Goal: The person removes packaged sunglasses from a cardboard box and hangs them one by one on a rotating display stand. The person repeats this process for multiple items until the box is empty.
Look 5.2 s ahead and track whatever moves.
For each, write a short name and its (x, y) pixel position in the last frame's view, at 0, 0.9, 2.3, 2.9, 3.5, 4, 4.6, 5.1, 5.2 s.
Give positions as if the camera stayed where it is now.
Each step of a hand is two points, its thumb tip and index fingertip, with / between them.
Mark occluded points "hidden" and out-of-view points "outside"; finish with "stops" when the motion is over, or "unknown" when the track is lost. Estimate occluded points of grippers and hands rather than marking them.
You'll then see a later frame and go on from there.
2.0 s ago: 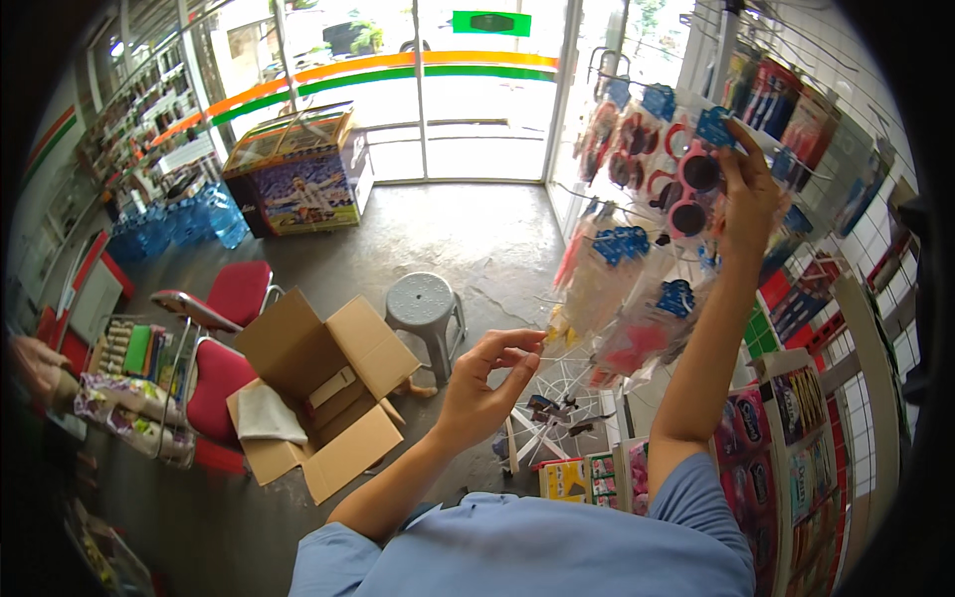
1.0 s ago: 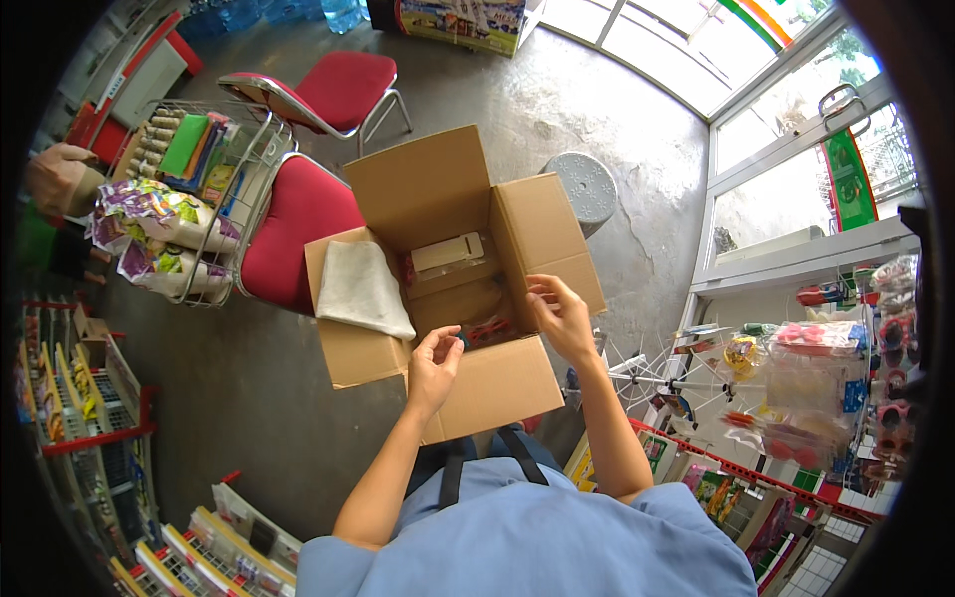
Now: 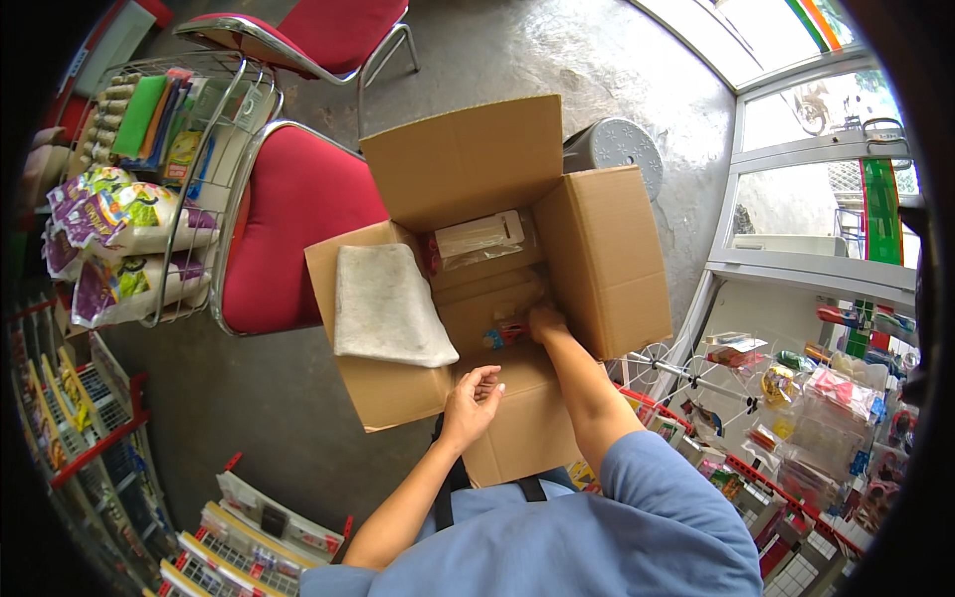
red sunglasses pack with blue tag: (513, 330) (531, 345) (762, 530) (804, 533) (854, 524) (838, 517) (839, 507) (842, 504) (849, 505)
rotating wire display stand: (825, 425) (825, 425) (825, 425) (825, 425) (825, 425) (845, 418) (843, 418) (833, 418) (833, 418)
left hand: (501, 386)/(497, 370) (494, 359)/(485, 347) (785, 531)/(784, 530) (827, 536)/(826, 534) unknown
right hand: (536, 326)/(535, 320) (568, 377)/(576, 375) (781, 534)/(785, 527) (820, 540)/(824, 535) unknown

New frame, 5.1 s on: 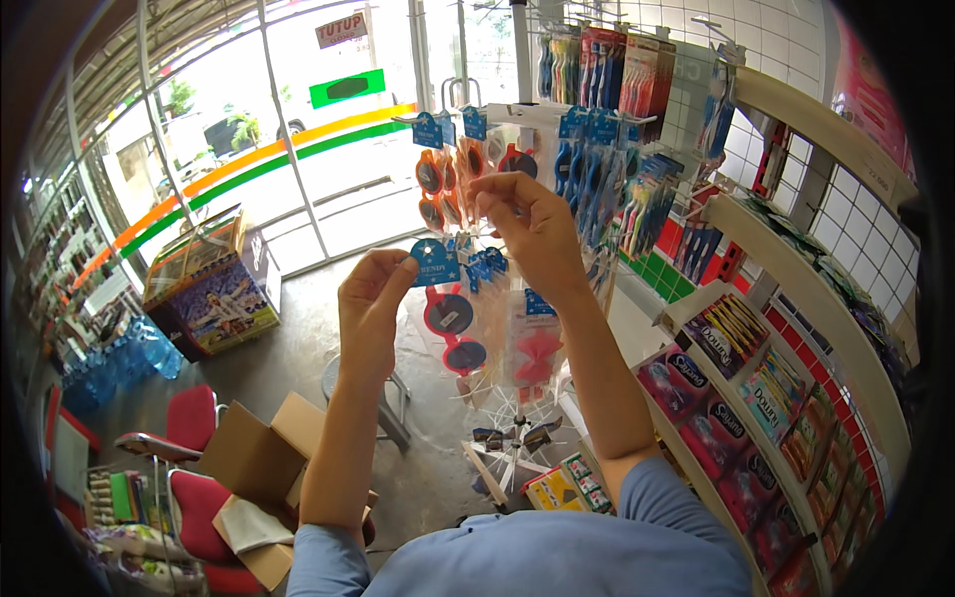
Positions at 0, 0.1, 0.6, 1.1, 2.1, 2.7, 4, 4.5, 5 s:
red sunglasses pack with blue tag: (451, 315) (460, 299) (522, 201) (518, 198) (545, 183) (545, 183) hidden hidden hidden
clear packet with white card: hidden hidden hidden hidden (298, 484) (298, 484) (325, 497) (296, 485) (284, 527)
left hand: (409, 262)/(413, 263) (421, 245)/(425, 246) (487, 124)/(488, 125) (483, 117)/(492, 110) (409, 413)/(401, 393) (304, 524)/(299, 517) (296, 543)/(294, 536) (300, 530)/(289, 519) (282, 536)/(279, 531)
right hand: (480, 199)/(473, 187) (469, 213)/(469, 196) (524, 112)/(515, 101) (518, 105)/(505, 101) (432, 357)/(427, 339) (323, 473)/(321, 466) (339, 485)/(349, 474) (300, 488)/(307, 487) (290, 500)/(297, 502)

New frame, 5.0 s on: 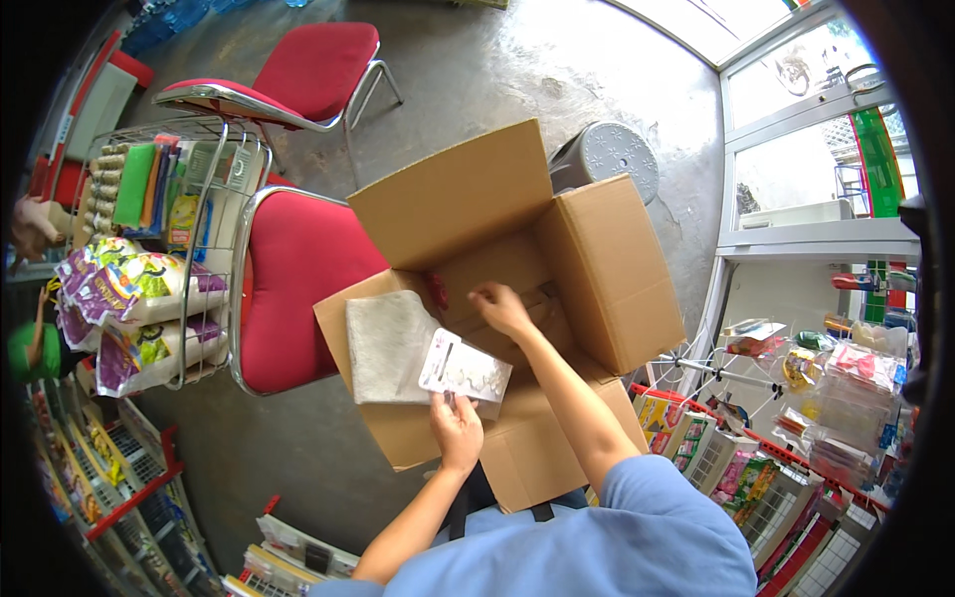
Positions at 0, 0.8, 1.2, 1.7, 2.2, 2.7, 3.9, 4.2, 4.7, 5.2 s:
clear packet with white card: (466, 370) (465, 378) (477, 363) (509, 314) (519, 309) (521, 309) (481, 312) stops
small red item: (437, 290) (522, 300) (522, 316) hidden hidden hidden hidden hidden hidden hidden
folded white cloth: (389, 346) (389, 346) (389, 346) (401, 346) (405, 347) (370, 409) (426, 565) (435, 570) (336, 516) (527, 467)
open cardboard box: (500, 310) (500, 310) (500, 310) (500, 310) (500, 310) (500, 310) (490, 312) (473, 290) (487, 301) (414, 346)
left hand: (460, 392)/(452, 374) (458, 399)/(451, 383) (470, 384)/(467, 370) (379, 379)/(348, 370) (381, 370)/(376, 364) (335, 452)/(327, 438) outside/(380, 596) outside (299, 546)/(296, 533) (495, 511)/(507, 496)
right hand: (469, 297)/(471, 298) (527, 301)/(520, 290) (523, 316)/(523, 304) (527, 315)/(525, 312) (535, 310)/(538, 307) (538, 311)/(541, 307) (585, 341)/(607, 311) (551, 363)/(578, 342) (555, 386)/(600, 368) (536, 488)/(546, 433)

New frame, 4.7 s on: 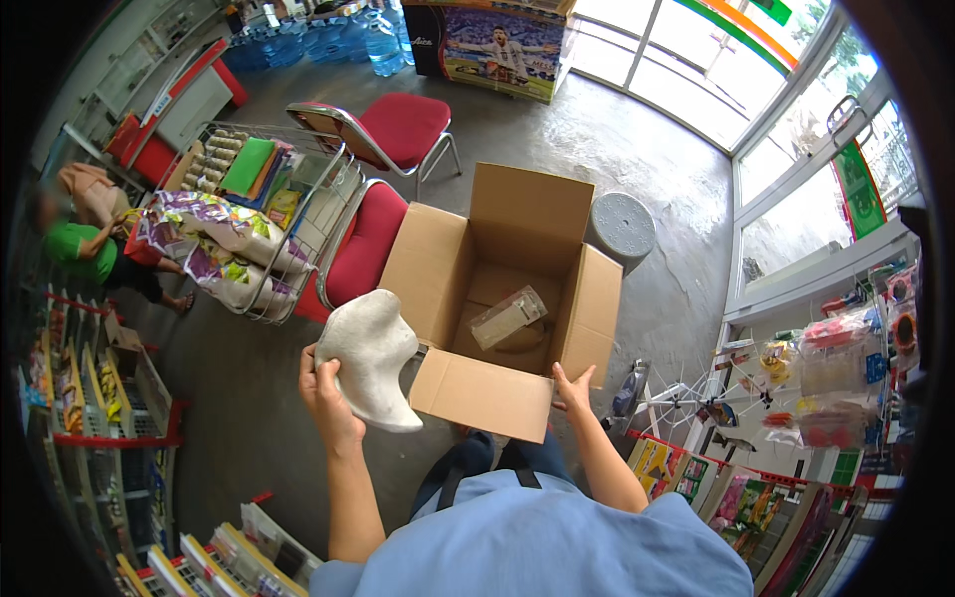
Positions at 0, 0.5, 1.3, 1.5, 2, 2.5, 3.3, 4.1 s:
folded white cloth: (369, 358) (519, 365) (545, 354) (535, 354) (486, 367) (505, 423) (541, 482) (353, 579)
open cardboard box: (507, 303) (449, 312) stops
red padded chair: (363, 246) (363, 246) (358, 260) (329, 278) (291, 293) stops
left hand: (333, 359)/(337, 347) (489, 370)/(499, 359) (326, 284)/(315, 288) (298, 306)/(289, 312) (328, 333)/(317, 317) (479, 391)/(501, 400) (511, 467)/(518, 473) outside/(327, 591)
right hand: (553, 367)/(594, 367) (523, 381)/(535, 350) (566, 350)/(559, 343) (553, 347)/(547, 341) (504, 367)/(498, 353) (504, 397)/(503, 381) (530, 469)/(525, 462) (342, 587)/(339, 575)

